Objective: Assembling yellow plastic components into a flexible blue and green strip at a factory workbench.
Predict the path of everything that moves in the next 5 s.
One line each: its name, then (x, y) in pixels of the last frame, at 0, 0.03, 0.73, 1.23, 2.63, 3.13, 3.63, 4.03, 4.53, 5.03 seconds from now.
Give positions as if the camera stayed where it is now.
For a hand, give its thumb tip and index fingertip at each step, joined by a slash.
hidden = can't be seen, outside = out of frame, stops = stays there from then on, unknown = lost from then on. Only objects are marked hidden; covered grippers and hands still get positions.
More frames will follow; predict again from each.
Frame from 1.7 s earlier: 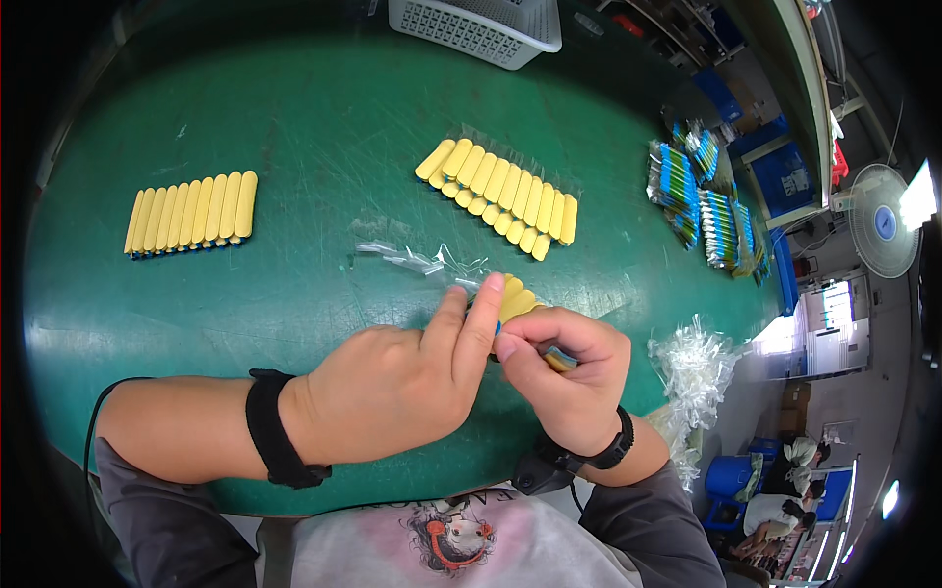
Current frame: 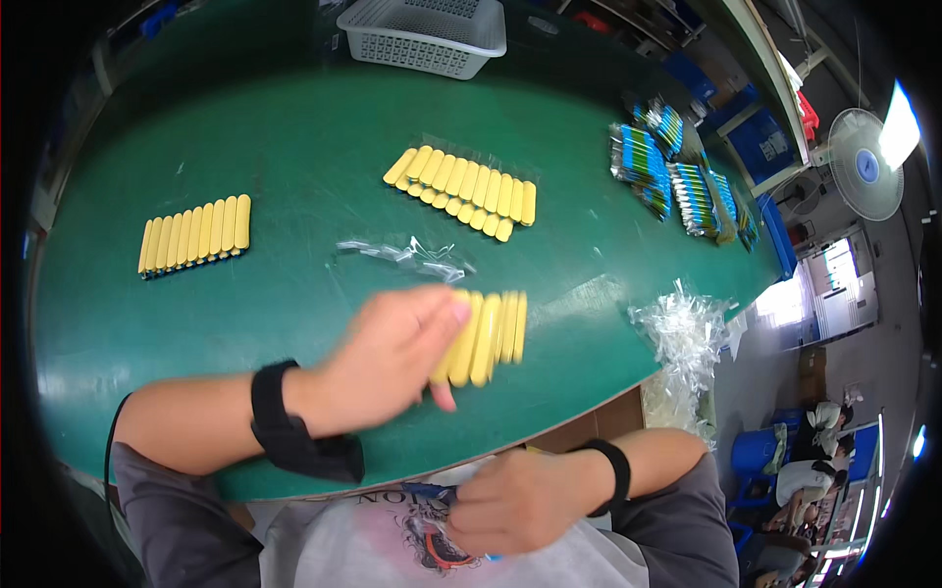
strip of yellow plastic pieces: (474, 338) (466, 322) (206, 235) (211, 229) (214, 221) (218, 225) (212, 226) (206, 219) stops
clear plastic film strip: (408, 257) (408, 257) (408, 257) (408, 257) (408, 257) (408, 257) (508, 206) (620, 158) (677, 315) hidden
small blue hand tool: (493, 556) (508, 564) (697, 321) (600, 315) hidden (443, 157) (577, 162) (679, 179) hidden hidden
left hand: (471, 315)/(472, 360) (472, 304)/(473, 350) (146, 217)/(151, 246) (187, 284)/(184, 184) (217, 261)/(220, 197) (231, 254)/(229, 186) (230, 264)/(218, 196) (220, 282)/(213, 196) (448, 210)/(461, 181) (465, 167)/(463, 164)
right hand: (477, 515)/(479, 513) (488, 540)/(487, 536) (694, 307)/(699, 306) (573, 304)/(576, 294) (357, 244)/(340, 208) (393, 158)/(416, 138) (348, 243)/(348, 238) (645, 127)/(648, 133) (693, 316)/(691, 311) (705, 342)/(708, 327)

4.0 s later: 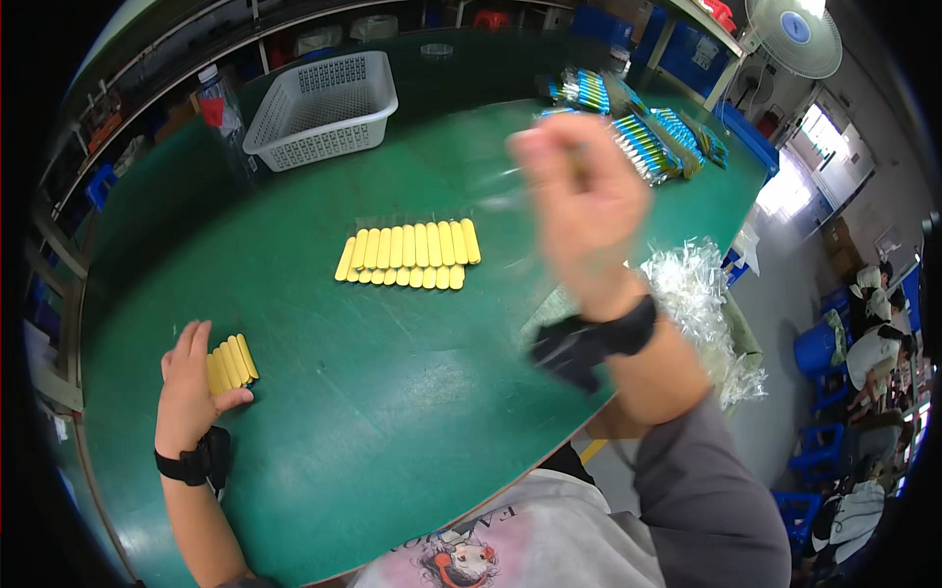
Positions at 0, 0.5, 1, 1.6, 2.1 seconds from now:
strip of yellow pieces with blue-green backing: (415, 244) (425, 243) (428, 240) (317, 160) (427, 431)
clear plastic film strip: (503, 184) (679, 269) hidden hidden hidden
left hand: (246, 405)/(211, 339) (405, 277)/(407, 245) (409, 229)/(410, 223) (276, 213)/(285, 201) (425, 505)/(415, 460)
right hand: (519, 137)/(528, 139) (695, 265)/(691, 260) (711, 288)/(710, 273) (687, 311)/(693, 307) (687, 315)/(680, 275)

